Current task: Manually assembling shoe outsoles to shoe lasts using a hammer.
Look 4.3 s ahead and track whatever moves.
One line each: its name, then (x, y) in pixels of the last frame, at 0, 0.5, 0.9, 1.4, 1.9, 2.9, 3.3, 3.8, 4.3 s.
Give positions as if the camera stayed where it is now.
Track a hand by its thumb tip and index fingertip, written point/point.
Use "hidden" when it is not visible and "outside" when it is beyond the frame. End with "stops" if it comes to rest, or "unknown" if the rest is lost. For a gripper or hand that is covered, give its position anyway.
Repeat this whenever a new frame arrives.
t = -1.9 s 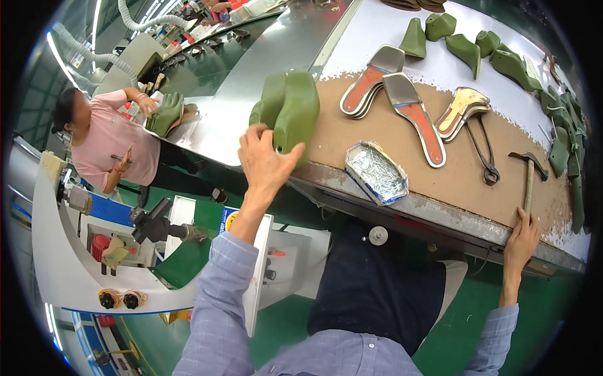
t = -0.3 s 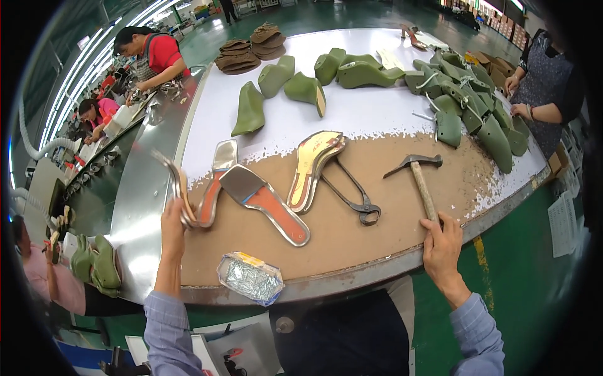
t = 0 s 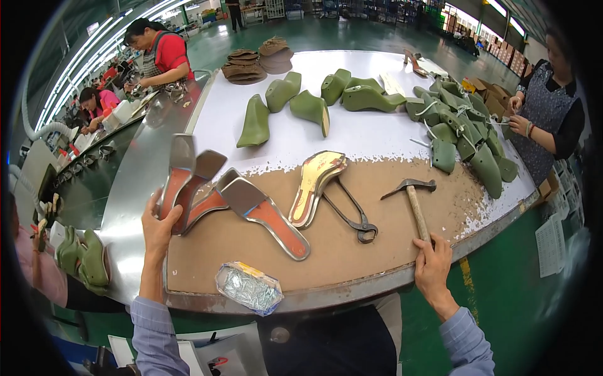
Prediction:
green shoe last: (369, 100) (369, 100) (369, 100) (369, 100) (369, 100) (332, 140) (391, 146) (190, 370) outside
green shoe last: (283, 91) (283, 91) (283, 91) (282, 83) (255, 142) stops
green shoe last: (311, 110) (311, 110) (307, 102) (312, 168) stops
green shoe last: (334, 86) (334, 86) (334, 86) (334, 86) (337, 80) (280, 121) stops
orange and gold shoe sole: (177, 176) (167, 196) (158, 209) (191, 220) (193, 222) (178, 211) (136, 220) (150, 280) (194, 368)
left hand: (175, 207)/(161, 191) (181, 227)/(172, 222) (178, 239)/(170, 233) (202, 250)/(185, 239) (201, 253)/(184, 240) (184, 242)/(171, 233) (163, 233)/(150, 233) (188, 369)/(207, 338) (181, 375)/(168, 311)
right hand: (422, 251)/(419, 241) (418, 220)/(427, 192) (319, 119)/(325, 99) (260, 99)/(270, 97) (334, 88)/(343, 85) (349, 172)/(346, 149) (408, 175)/(406, 152) outside/(231, 369) (294, 356)/(287, 338)

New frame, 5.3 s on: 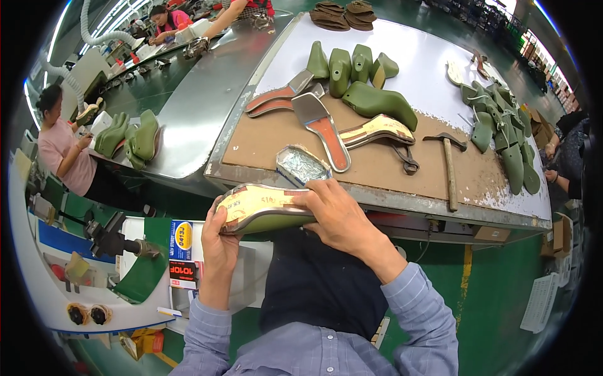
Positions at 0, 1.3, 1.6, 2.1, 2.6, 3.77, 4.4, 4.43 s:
wooden-handled hammer: (449, 165) (449, 165) (449, 165) (449, 165) (452, 160) (405, 213) (366, 214) (370, 211)
green shoe last: (271, 221) (297, 212) (297, 215) (268, 208) (275, 211) (274, 214) stops
orange and gold shoe sole: (267, 201) (297, 197) (297, 201) (264, 196) (277, 202) stops
left hand: (219, 207)/(222, 195) (319, 155)/(321, 152) (322, 154)/(325, 151) (307, 191)/(312, 182) (317, 206)/(317, 203) (318, 209)/(314, 207) stops
right hand: (310, 224)/(301, 198) (316, 226)/(315, 202) (318, 228)/(315, 203) (310, 228)/(311, 200) (457, 195)/(460, 181) (408, 273)/(417, 243) (388, 269)/(395, 239) (388, 268)/(394, 238)

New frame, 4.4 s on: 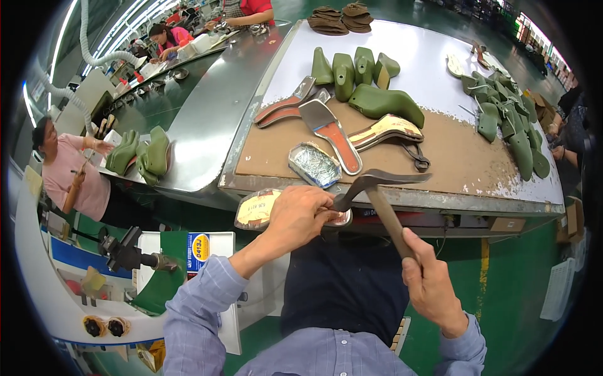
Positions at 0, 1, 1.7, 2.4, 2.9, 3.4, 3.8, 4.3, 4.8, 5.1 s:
wooden-handled hammer: (384, 210) (475, 198) (390, 204) (368, 221) (411, 205) (481, 177) stops
green shoe last: (287, 221) (291, 223) (289, 223) (290, 224) (287, 222) (190, 138) (208, 133) (199, 144) stops
green shoe last: (344, 76) (344, 76) (344, 76) (344, 76) (344, 76) (344, 76) (344, 76) (344, 76) (350, 118) (333, 188)
orange and gold shoe sole: (290, 210) (293, 211) (292, 212) (292, 213) (288, 211) (245, 163) (219, 133) (211, 145) stops
orange and gold shoe sole: (332, 135) (332, 135) (332, 135) (332, 135) (332, 135) (332, 135) (348, 124) (377, 141) (398, 114) (307, 151)
left hand: (332, 214)/(330, 208) (324, 229)/(318, 200) (325, 235)/(312, 199) (324, 236)/(314, 194) (330, 232)/(332, 188) (190, 153)/(174, 149) (233, 129)/(217, 115) (339, 84)/(317, 65) (336, 145)/(309, 122) (247, 184)/(269, 144)
right hand: (407, 265)/(410, 235) (446, 269)/(465, 238) (401, 256)/(413, 227) (383, 262)/(389, 239) (421, 241)/(424, 222) (408, 190)/(416, 173) (360, 161)/(368, 165) (378, 195)/(381, 187) (383, 172)/(399, 146) (347, 219)/(359, 181)

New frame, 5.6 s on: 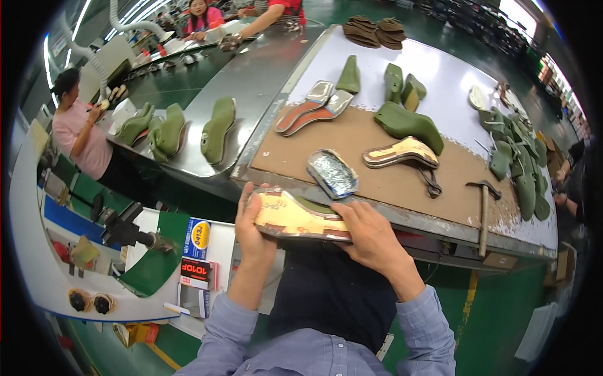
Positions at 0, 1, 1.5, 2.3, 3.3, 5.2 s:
wooden-handled hammer: (484, 212) (484, 212) (484, 212) (484, 212) (425, 241) (440, 255)
green shoe last: (306, 209) (297, 209) (299, 206) (311, 222) (309, 225) (306, 227)
orange and gold shoe sole: (300, 219) (291, 222) (290, 218) (317, 214) (315, 216) (311, 221)
left hand: (254, 196)/(252, 183) (327, 175)/(325, 170) (329, 158)/(324, 158) (340, 221)/(339, 215) (341, 231)/(339, 224) (328, 245)/(338, 212)
right hand: (342, 240)/(339, 206) (314, 232)/(314, 213) (315, 233)/(316, 210) (461, 221)/(473, 211) (416, 284)/(429, 261) (403, 284)/(414, 266)

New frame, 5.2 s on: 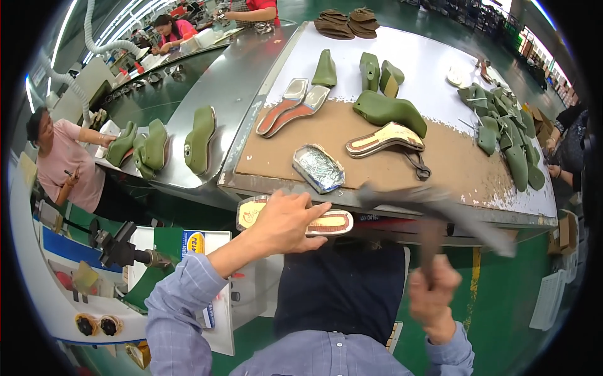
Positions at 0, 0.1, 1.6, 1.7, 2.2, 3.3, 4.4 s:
wooden-handled hammer: (432, 235) (374, 238) (459, 196) (334, 173) (332, 158) (460, 188) (460, 188)
green shoe last: (199, 139) (199, 139) (259, 131) (267, 133) (237, 115) (169, 139) (169, 139)
green shoe last: (290, 224) (291, 224) (282, 229) (282, 229) (282, 229) (239, 118) (173, 149)
orange and gold shoe sole: (211, 142) (211, 142) (243, 106) (255, 105) (242, 92) hidden hidden
orange and gold shoe sole: (294, 217) (294, 215) (284, 217) (284, 217) (284, 217) (286, 69) hidden
left hand: (318, 239)/(323, 205) (318, 239)/(323, 204) (246, 100)/(253, 101) (258, 100)/(261, 99) (257, 103)/(218, 81) (165, 153)/(161, 124) (216, 133)/(195, 115)
right hand: (398, 269)/(407, 250) (388, 270)/(394, 250) (365, 217)/(371, 222) (341, 216)/(353, 200) (352, 211)/(359, 181) (280, 149)/(288, 128) (442, 235)/(451, 223)

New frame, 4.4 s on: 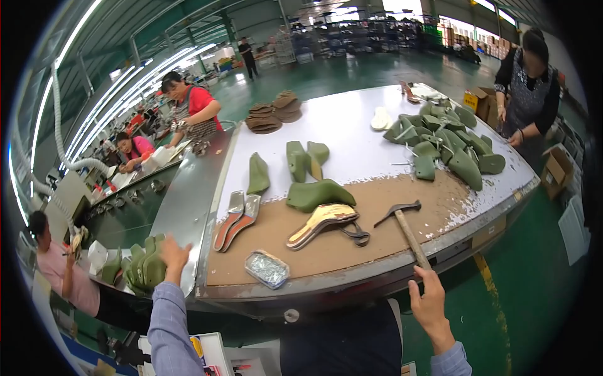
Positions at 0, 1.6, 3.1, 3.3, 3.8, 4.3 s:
green shoe last: (319, 195) (323, 179) (276, 287) (255, 310) (259, 315) (260, 314)
orange and gold shoe sole: (229, 220) (360, 246) (255, 258) (262, 287) (253, 298) (247, 294)
orange and gold shoe sole: (242, 223) (320, 252) (363, 246) stops
left hand: (193, 245)/(172, 230) (320, 197)/(308, 164) (174, 258)/(190, 228) (204, 288)/(199, 273) (264, 272)/(263, 262) (274, 264)/(275, 258)
right hand: (411, 284)/(416, 270) (361, 229)/(373, 208) (300, 297)/(295, 265) (290, 315)/(274, 288) (281, 311)/(266, 297) (279, 316)/(264, 293)

